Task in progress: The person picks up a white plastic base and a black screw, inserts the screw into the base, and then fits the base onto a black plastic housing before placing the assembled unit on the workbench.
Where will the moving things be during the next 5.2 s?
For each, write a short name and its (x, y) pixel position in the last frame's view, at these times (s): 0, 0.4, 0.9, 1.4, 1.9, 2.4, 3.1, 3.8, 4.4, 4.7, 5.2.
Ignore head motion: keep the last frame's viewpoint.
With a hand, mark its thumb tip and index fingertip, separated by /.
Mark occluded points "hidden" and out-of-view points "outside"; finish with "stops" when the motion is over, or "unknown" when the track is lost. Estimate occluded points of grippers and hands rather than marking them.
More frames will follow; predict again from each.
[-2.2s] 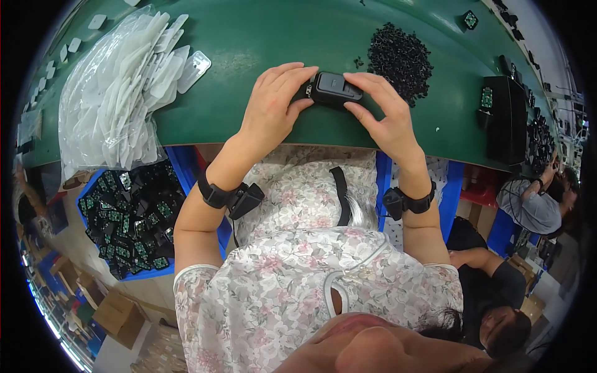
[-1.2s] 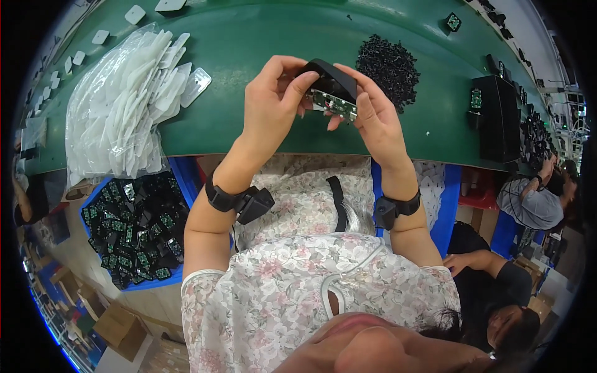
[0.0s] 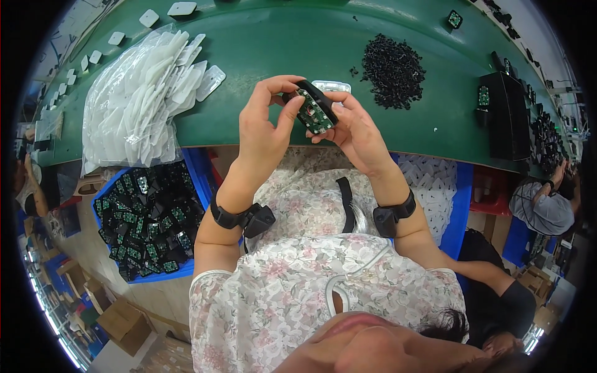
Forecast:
black plastic housing with circuit board: (313, 106) (305, 111) (305, 117) (299, 180) (304, 211) (302, 220) (305, 219) stops
left hand: (299, 99)/(292, 87) (295, 102)/(286, 84) (294, 118)/(290, 102) (288, 195)/(286, 162) (287, 227)/(292, 199) (297, 220)/(294, 204) (298, 223)/(297, 209) (301, 221)/(299, 203) stops
right hand: (338, 102)/(318, 96) (326, 111)/(310, 98) (317, 134)/(324, 94) (316, 192)/(306, 165) (320, 223)/(309, 198) (321, 231)/(308, 210) (315, 222)/(309, 208) (312, 219)/(309, 205) stops

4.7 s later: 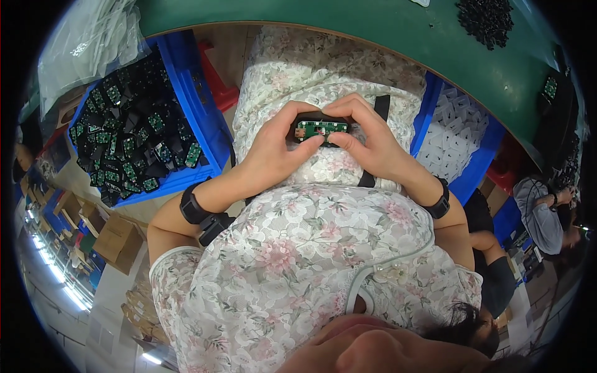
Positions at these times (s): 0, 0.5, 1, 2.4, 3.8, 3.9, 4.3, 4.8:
black plastic housing with circuit board: (321, 129) (320, 129) (320, 130) outside hidden hidden hidden hidden
left hand: (321, 140)/(316, 113) (318, 139)/(316, 114) (313, 131)/(320, 111) outside unknown
right hand: (334, 136)/(328, 115) (336, 136)/(327, 116) (333, 133)/(329, 115) (421, 2)/outside unknown

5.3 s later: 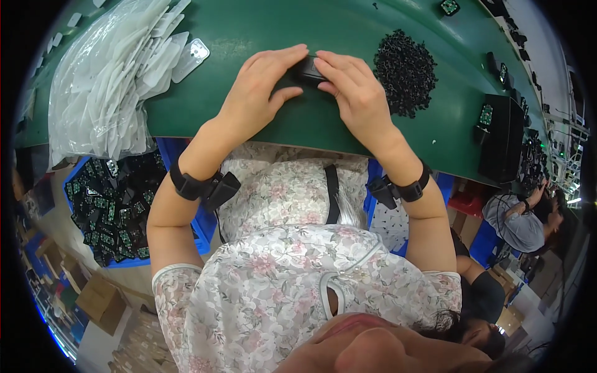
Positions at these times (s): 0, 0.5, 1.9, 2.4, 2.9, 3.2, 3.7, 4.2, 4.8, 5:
black plastic housing with circuit board: (311, 70) (336, 56) (440, 66) (466, 108) (473, 123) (469, 124) (484, 121) hidden hidden hidden
white plastic base: (338, 61) (317, 70) (320, 71) (325, 72) stops
black plastic housing with circuit board: (450, 7) (450, 7) (450, 7) (450, 7) (450, 7) (450, 7) (450, 7) outside (340, 19) (336, 17)
left hand: (296, 90)/(308, 52) (308, 76)/(301, 37) (301, 74)/(316, 45) (298, 81)/(320, 49) (290, 79)/(312, 49) (292, 80)/(311, 50) (293, 84)/(313, 53) (304, 99)/(321, 64) (311, 96)/(326, 54) (306, 92)/(323, 51)
right hand: (328, 82)/(321, 58) (350, 57)/(342, 41) (448, 77)/(446, 66) (461, 112)/(464, 106) (465, 127)/(463, 121) (455, 123)/(460, 120) (473, 127)/(473, 120) (450, 20)/(445, 1) (346, 14)/(354, 7) (349, 21)/(357, 7)

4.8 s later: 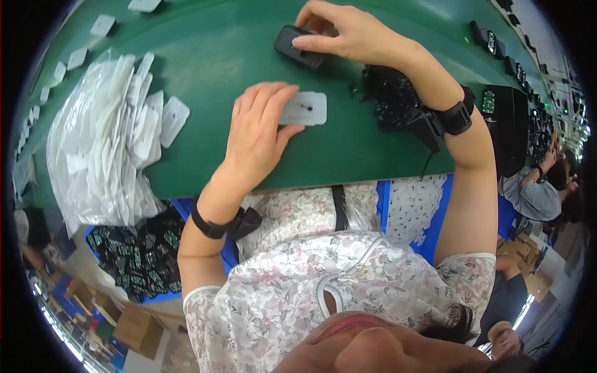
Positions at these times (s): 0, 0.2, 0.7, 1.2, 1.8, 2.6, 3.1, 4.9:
white plastic base: (303, 108) (303, 108) (303, 108) (294, 99) (283, 88) (296, 90) (275, 21) outside
black plastic housing with circuit board: (299, 47) (294, 49) (291, 103) (294, 109) (293, 94) (291, 76) hidden outside
left hand: (292, 125)/(295, 85) (285, 122)/(291, 83) (266, 109)/(274, 68) (258, 120)/(290, 90) (266, 78)/(262, 71) (279, 81)/(274, 72) (271, 52)/(258, 36) (133, 68)/(135, 59)
right hand: (304, 34)/(312, 22) (309, 43)/(314, 23) (317, 102)/(297, 79) (313, 112)/(290, 93) (300, 79)/(287, 58) (306, 82)/(295, 61) (296, 8)/outside (375, 56)/(379, 50)

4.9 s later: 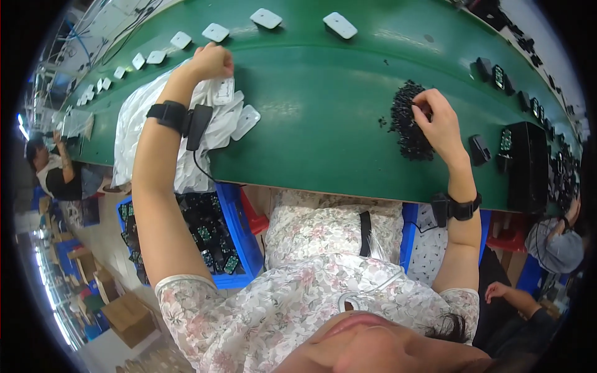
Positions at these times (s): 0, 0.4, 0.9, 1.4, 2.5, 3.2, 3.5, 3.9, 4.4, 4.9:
white plastic base: (224, 88) (267, 65) (376, 110) (379, 88) (374, 101) (316, 104) (322, 108) (312, 97) (331, 111) (331, 104)
small black screw: hidden (395, 92) (376, 93) (376, 95) (366, 104) (314, 98) (321, 103) (311, 93) (336, 110) (337, 102)
black plastic housing with circuit board: (482, 68) (482, 68) (482, 68) (482, 68) (482, 68) (482, 68) (460, 63) (415, 58) (364, 64) (330, 113)
left hand: (223, 77)/(227, 71) (268, 49)/(268, 44) (366, 95)/(373, 89) (365, 95)/(367, 86) (362, 105)/(365, 103) (310, 77)/(311, 81) (322, 87)/(314, 77) (319, 113)/(306, 84) (313, 119)/(323, 92) (301, 125)/(324, 102)
right hand: (416, 107)/(419, 102) (397, 99)/(398, 94) (382, 92)/(382, 84) (385, 102)/(388, 100) (372, 109)/(383, 98) (449, 62)/(452, 59) (477, 75)/(467, 63) (402, 66)/(411, 53) (368, 73)/(365, 49) (352, 122)/(335, 102)

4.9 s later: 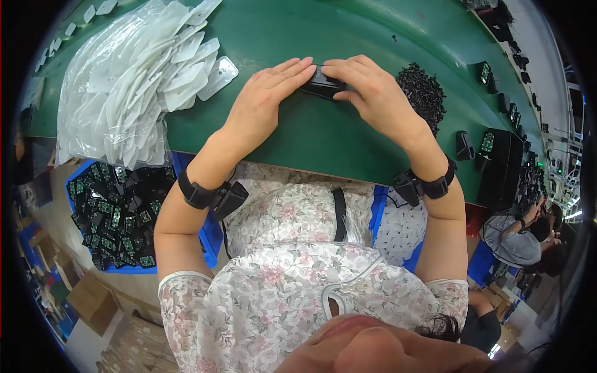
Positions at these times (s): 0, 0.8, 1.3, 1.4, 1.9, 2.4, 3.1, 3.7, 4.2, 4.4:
white plastic base: (327, 72) (334, 56) (372, 12) (389, 11) (405, 11) (404, 4) stops
small black screw: (328, 69) (335, 54) (377, 15) (391, 13) hidden hidden hidden hidden hidden hidden
black plastic housing with circuit board: (323, 81) (322, 37) outside outside (394, 14) (398, 8) stops
white plastic base: hidden hidden (195, 12) (195, 12) (215, 8) (260, 8) (377, 55) (385, 69) (390, 73) (391, 67)
left hand: (280, 90)/(312, 66) (317, 71)/(318, 67) (276, 69)/(274, 54) (224, 57)/(230, 44) (213, 18)/(201, 10) (244, 13)/outside (355, 50)/(367, 45) (370, 75)/(377, 68) (369, 78)/(374, 70) (368, 81)/(369, 74)
right hand: (341, 93)/(326, 69) (340, 64)/(339, 36) (382, 14)/(382, 0) (395, 8)/(393, 1) (400, 7)/(399, 7) (417, 89)/(422, 80) (408, 89)/(416, 88) (387, 72)/(385, 76) (393, 83)/(401, 80) (384, 89)/(390, 86)

